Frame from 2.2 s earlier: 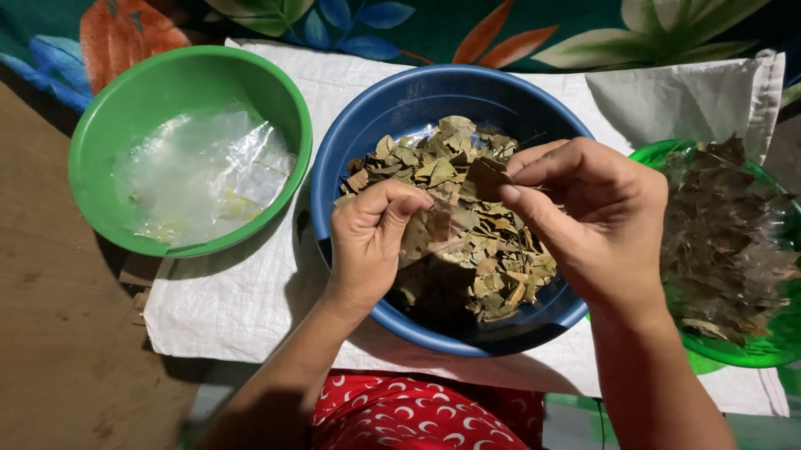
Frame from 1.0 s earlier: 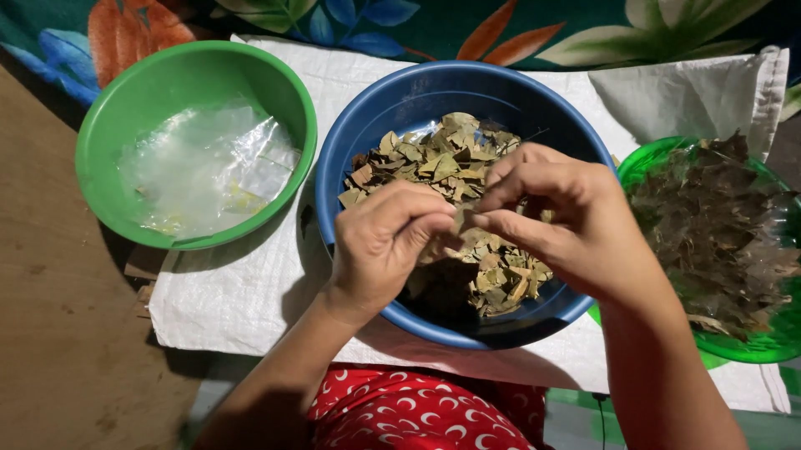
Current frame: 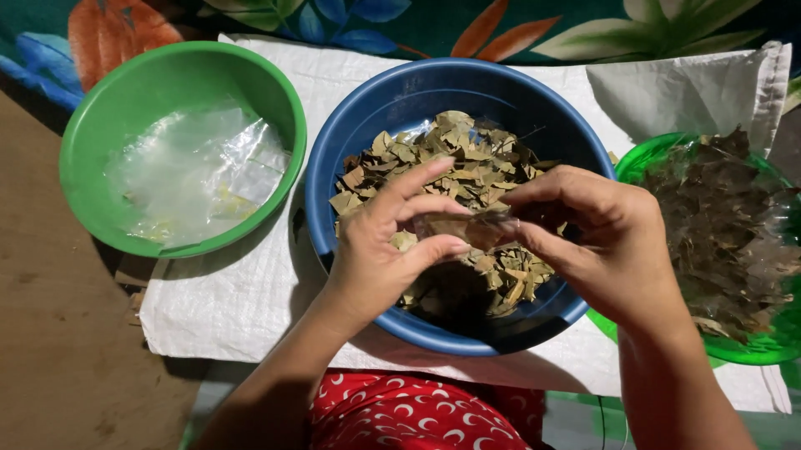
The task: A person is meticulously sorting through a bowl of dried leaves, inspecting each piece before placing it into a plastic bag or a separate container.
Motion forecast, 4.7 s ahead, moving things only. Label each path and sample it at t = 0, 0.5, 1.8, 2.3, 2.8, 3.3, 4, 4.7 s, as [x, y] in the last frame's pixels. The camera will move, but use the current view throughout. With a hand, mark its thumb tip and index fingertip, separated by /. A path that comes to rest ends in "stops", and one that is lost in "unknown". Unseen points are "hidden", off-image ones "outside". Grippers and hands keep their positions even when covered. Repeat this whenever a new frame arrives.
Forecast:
small clear plastic bag: [463, 229] [460, 232] [690, 285] [680, 260] hidden hidden hidden hidden
small clear plastic bag: hidden hidden hidden hidden hidden hidden [222, 151] [457, 206]
dried bay leaf: hidden hidden hidden hidden hidden hidden [473, 227] [498, 217]
left hand: [465, 247]/[447, 164] [463, 247]/[453, 174] [434, 262]/[432, 201] [433, 264]/[430, 211] [395, 222]/[400, 187] [346, 205]/[349, 173] [244, 134]/[242, 135] [441, 221]/[442, 211]
right hand: [502, 227]/[505, 203] [508, 232]/[495, 216] [695, 310]/[691, 309] [648, 286]/[643, 276] [523, 281]/[505, 254] [436, 298]/[431, 261] [490, 238]/[472, 218] [503, 225]/[505, 216]

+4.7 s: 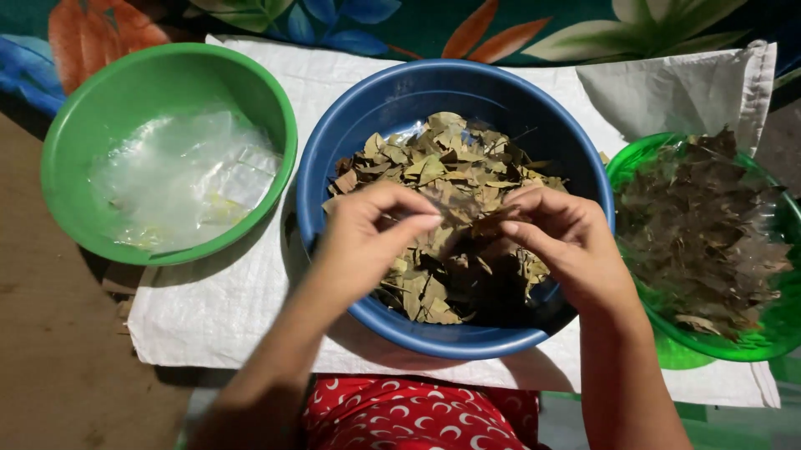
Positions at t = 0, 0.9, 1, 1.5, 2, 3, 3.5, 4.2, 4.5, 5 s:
small clear plastic bag: [453, 210] [443, 225] [441, 226] [440, 229] [443, 226] [436, 216] [439, 212] [433, 220] [441, 221] [442, 218]
dried bay leaf: [493, 220] [493, 176] [481, 183] [476, 216] [468, 201] [460, 198] [456, 197] [439, 208] hidden hidden
left hand: [437, 225]/[437, 215] [450, 238]/[433, 231] [448, 238]/[435, 227] [438, 223]/[441, 213] [433, 219]/[443, 203] [429, 215]/[424, 190] [432, 219]/[427, 191] [427, 212]/[422, 202] [441, 218]/[435, 202] [430, 214]/[432, 202]
right hand: [499, 227]/[500, 219] [505, 189]/[516, 177] [487, 196]/[498, 178] [496, 225]/[488, 212] [474, 212]/[463, 199] [472, 200]/[483, 207] [469, 204]/[476, 204] [452, 215]/[449, 213] [449, 212]/[448, 203] [462, 202]/[458, 193]

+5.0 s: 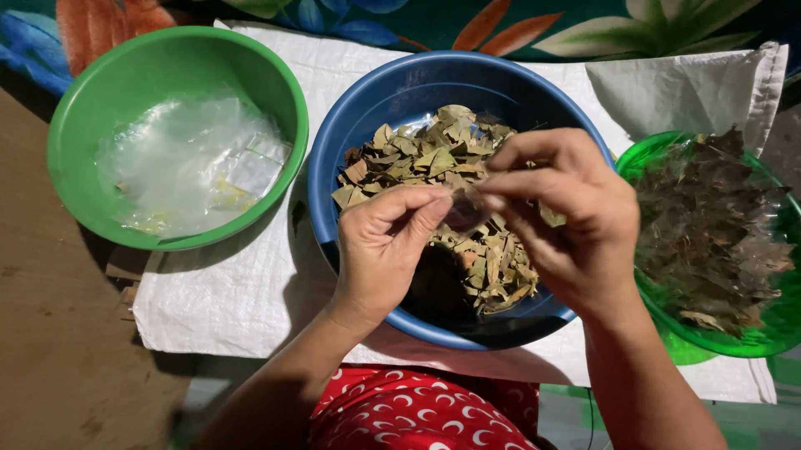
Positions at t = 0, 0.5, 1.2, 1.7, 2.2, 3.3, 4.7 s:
small clear plastic bag: [461, 210] [430, 205] [450, 205] [439, 208] [436, 209] [438, 207] [423, 209]
dried bay leaf: hidden hidden [537, 196] [509, 161] [473, 192] [510, 164] [438, 201]
left hand: [447, 206]/[449, 194] [405, 187]/[416, 187] [441, 219]/[442, 193] [429, 209]/[427, 194] [429, 207]/[432, 198] [434, 204]/[414, 175] [446, 219]/[417, 174]
right hand: [482, 194]/[480, 184] [465, 277]/[460, 251] [544, 209]/[548, 194] [509, 164]/[519, 151] [487, 195]/[493, 189] [515, 169]/[539, 162] [448, 196]/[456, 197]

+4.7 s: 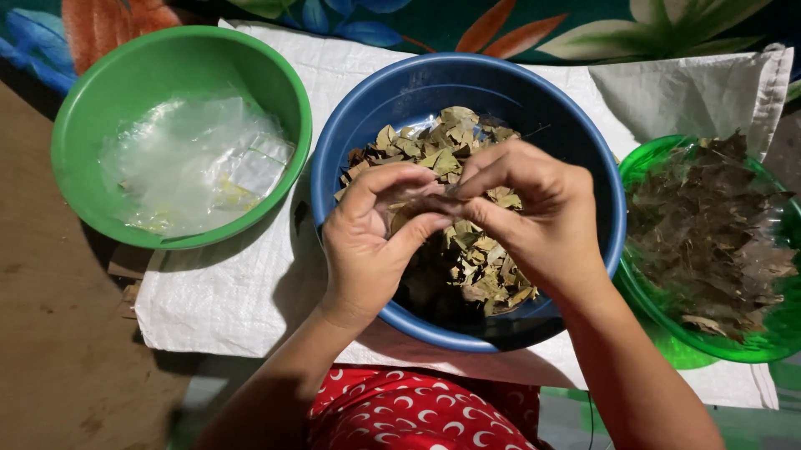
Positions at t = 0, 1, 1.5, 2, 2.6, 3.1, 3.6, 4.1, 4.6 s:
small clear plastic bag: [425, 210] [441, 224] [447, 210] [437, 200] [433, 212] [436, 219] [410, 196] [419, 206] [427, 205]
dried bay leaf piece: hidden hidden hidden hidden [475, 195] [453, 212] hidden hidden hidden
dried bay leaf piece: hidden hidden hidden hidden hidden hidden hidden [497, 197] [464, 193]
left hand: [449, 220]/[420, 175] [467, 242]/[461, 214] [446, 220]/[435, 209] [438, 205]/[436, 190] [449, 226]/[447, 205] [459, 228]/[463, 204] [404, 183]/[412, 181] [426, 199]/[430, 184] [434, 205]/[437, 188]
right hand: [451, 198]/[458, 199] [459, 226]/[475, 225] [516, 219]/[486, 195] [514, 209]/[509, 212] [487, 197]/[496, 195] [456, 228]/[452, 228] [477, 250]/[463, 227] [506, 202]/[512, 195] [477, 200]/[471, 184]

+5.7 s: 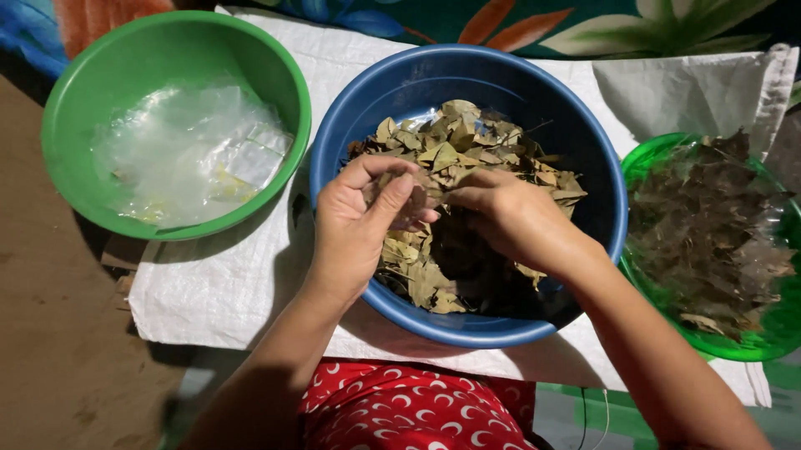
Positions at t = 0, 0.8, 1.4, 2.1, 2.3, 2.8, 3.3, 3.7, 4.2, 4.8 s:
small clear plastic bag: [411, 193] [430, 200] [442, 207] [464, 230] [461, 229] [483, 230] [469, 240] [689, 274] [687, 260] hidden
dried bay leaf: hidden [493, 158] [455, 198] hidden hidden hidden hidden hidden hidden hidden
left hand: [411, 181]/[415, 170] [433, 197]/[436, 177] [459, 214]/[453, 185] [462, 214]/[456, 223] [460, 208]/[454, 217] [479, 225]/[474, 234] [470, 261]/[475, 231] [440, 244]/[438, 211] [437, 245]/[436, 214] [433, 237]/[436, 217]
right hand: [467, 220]/[444, 199] [507, 170]/[520, 144] [457, 195]/[477, 199] [443, 285]/[459, 250] [434, 264]/[448, 236] [480, 239]/[487, 230] [492, 242]/[492, 240] [658, 292]/[669, 294] [671, 284]/[675, 286] [665, 286]/[649, 271]

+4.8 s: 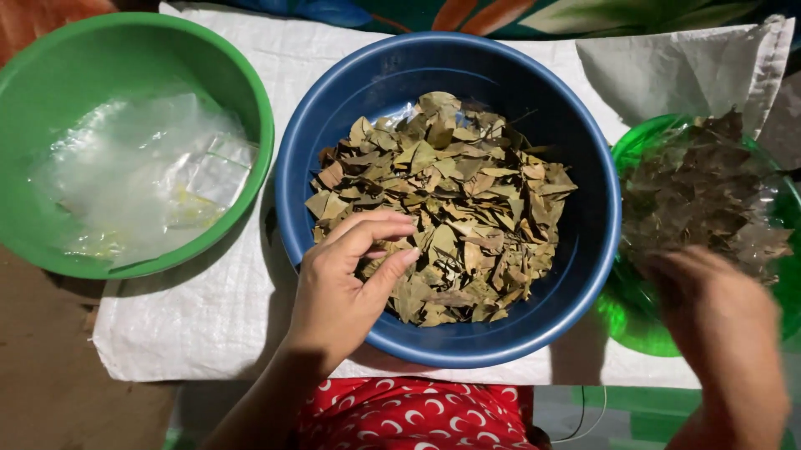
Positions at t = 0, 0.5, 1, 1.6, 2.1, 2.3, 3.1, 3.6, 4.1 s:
small clear plastic bag: hidden hidden hidden hidden [113, 127] [117, 105] [450, 249] [488, 238] [472, 234]
large dried bay leaf: hidden hidden [478, 196] [477, 197] [476, 194] [481, 201] [487, 193] [478, 196] [495, 182]
left hand: [413, 254]/[415, 231] [414, 250]/[415, 234] [226, 134]/[230, 112] [126, 126]/[132, 143] [129, 108]/[60, 97] [90, 77]/[63, 76] [443, 231]/[451, 209] [400, 214]/[393, 199] [494, 265]/[467, 238]
right hand: [658, 277]/[641, 262] [480, 158]/[468, 155] [492, 204]/[485, 178] [488, 211]/[483, 166] [482, 211]/[475, 186] [492, 207]/[490, 202] [493, 198]/[507, 199] [483, 203]/[492, 203] [498, 190]/[511, 179]

